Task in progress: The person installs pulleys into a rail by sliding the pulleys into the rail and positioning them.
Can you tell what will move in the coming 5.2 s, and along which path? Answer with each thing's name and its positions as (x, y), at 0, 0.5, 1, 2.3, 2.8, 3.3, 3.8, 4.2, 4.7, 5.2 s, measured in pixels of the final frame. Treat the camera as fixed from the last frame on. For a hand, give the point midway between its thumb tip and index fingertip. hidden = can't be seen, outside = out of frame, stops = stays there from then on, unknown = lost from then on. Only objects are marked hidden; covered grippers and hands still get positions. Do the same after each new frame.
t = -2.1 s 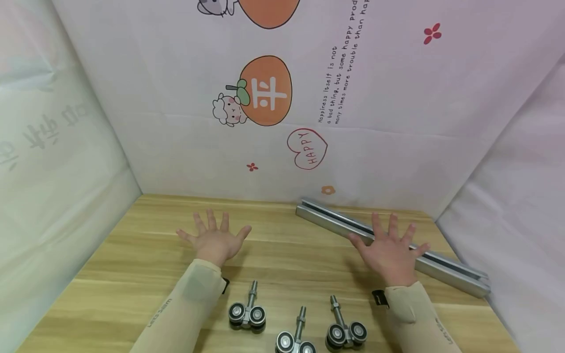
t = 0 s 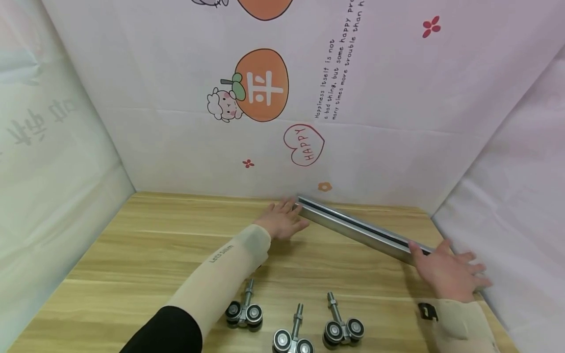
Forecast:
silver metal channel rail: (384, 239) (384, 239) (384, 239) (379, 242) (380, 245) (379, 247) (376, 244) (371, 243) (362, 239) (351, 235)
left hand: (311, 214) (312, 214) (311, 214) (303, 218) (296, 220) (298, 218) (297, 221) (295, 219) (291, 217) (283, 212)
right hand: (439, 241) (443, 248) (440, 251) (439, 258) (441, 258) (443, 268) (440, 265) (437, 261) (430, 259) (418, 253)

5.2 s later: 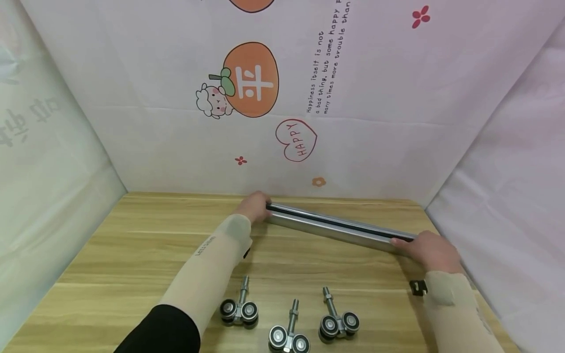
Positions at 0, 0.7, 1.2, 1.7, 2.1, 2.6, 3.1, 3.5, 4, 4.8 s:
silver metal channel rail: (345, 230) (332, 227) (322, 225) (313, 224) (307, 224) (298, 226) (295, 227) (292, 229) (290, 231) (288, 232)
left hand: (277, 209) (266, 210) (258, 211) (248, 212) (243, 214) (232, 218) (228, 219) (224, 221) (221, 223) (220, 225)
right hand: (412, 247) (397, 244) (389, 241) (378, 239) (373, 238) (365, 237) (362, 238) (360, 239) stops

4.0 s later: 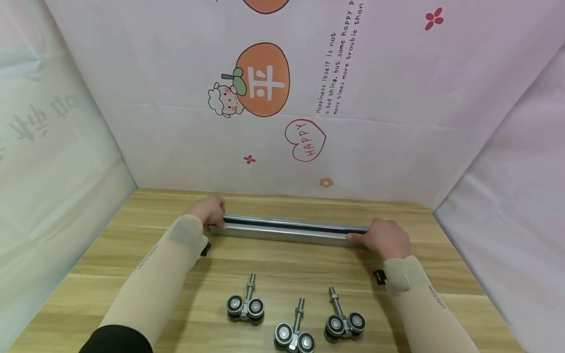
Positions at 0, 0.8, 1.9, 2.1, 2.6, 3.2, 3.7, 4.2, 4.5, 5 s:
right hand: (365, 242) (365, 243) (363, 246) (363, 244) (370, 241) (386, 253) (356, 273) (343, 283) (337, 290) (337, 297)

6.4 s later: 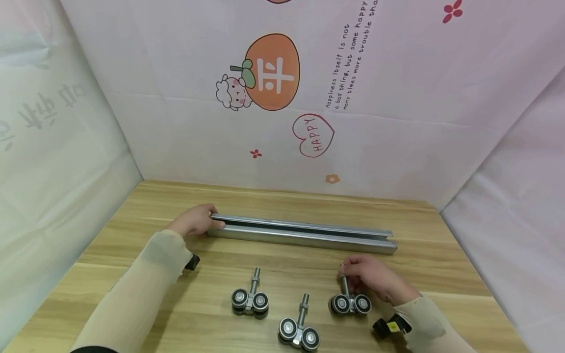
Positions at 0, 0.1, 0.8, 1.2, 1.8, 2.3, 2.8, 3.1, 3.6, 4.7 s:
four-wheel pulley with bolt: (349, 299) (348, 299) (349, 288) (345, 285) (344, 280) (343, 281) (343, 280) (344, 279) (351, 277) (383, 270)
right hand: (346, 273) (346, 272) (351, 259) (352, 257) (353, 260) (352, 265) (352, 267) (355, 266) (362, 265) (396, 258)

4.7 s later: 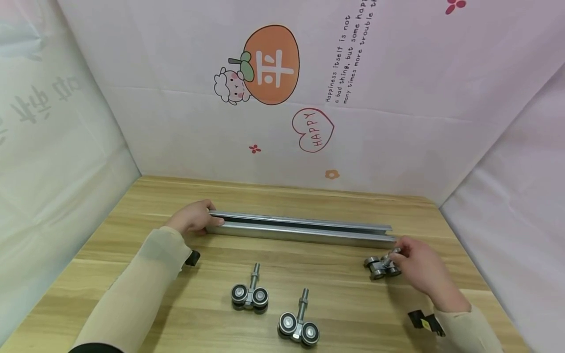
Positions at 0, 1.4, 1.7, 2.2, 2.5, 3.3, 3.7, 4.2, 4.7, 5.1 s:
four-wheel pulley with bolt: (383, 266) (413, 260) (417, 256) (425, 249) (424, 244) (415, 239) (408, 238) (401, 236) (398, 234) (392, 231)
right hand: (396, 254) (429, 244) (432, 241) (441, 235) (440, 229) (433, 225) (423, 224) (415, 223) (411, 221) (403, 221)

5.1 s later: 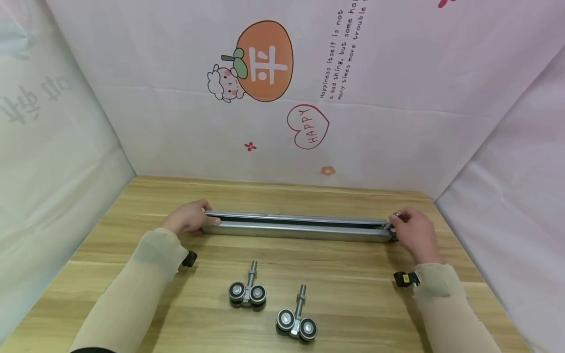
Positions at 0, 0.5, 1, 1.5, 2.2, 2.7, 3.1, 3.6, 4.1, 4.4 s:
four-wheel pulley with bolt: (388, 227) (383, 226) (370, 224) (353, 224) (327, 222) (313, 222) (302, 221) (282, 221) (265, 219) (254, 219)
right hand: (399, 216) (392, 217) (377, 217) (360, 216) (333, 217) (319, 216) (307, 216) (287, 215) (268, 214) (257, 214)

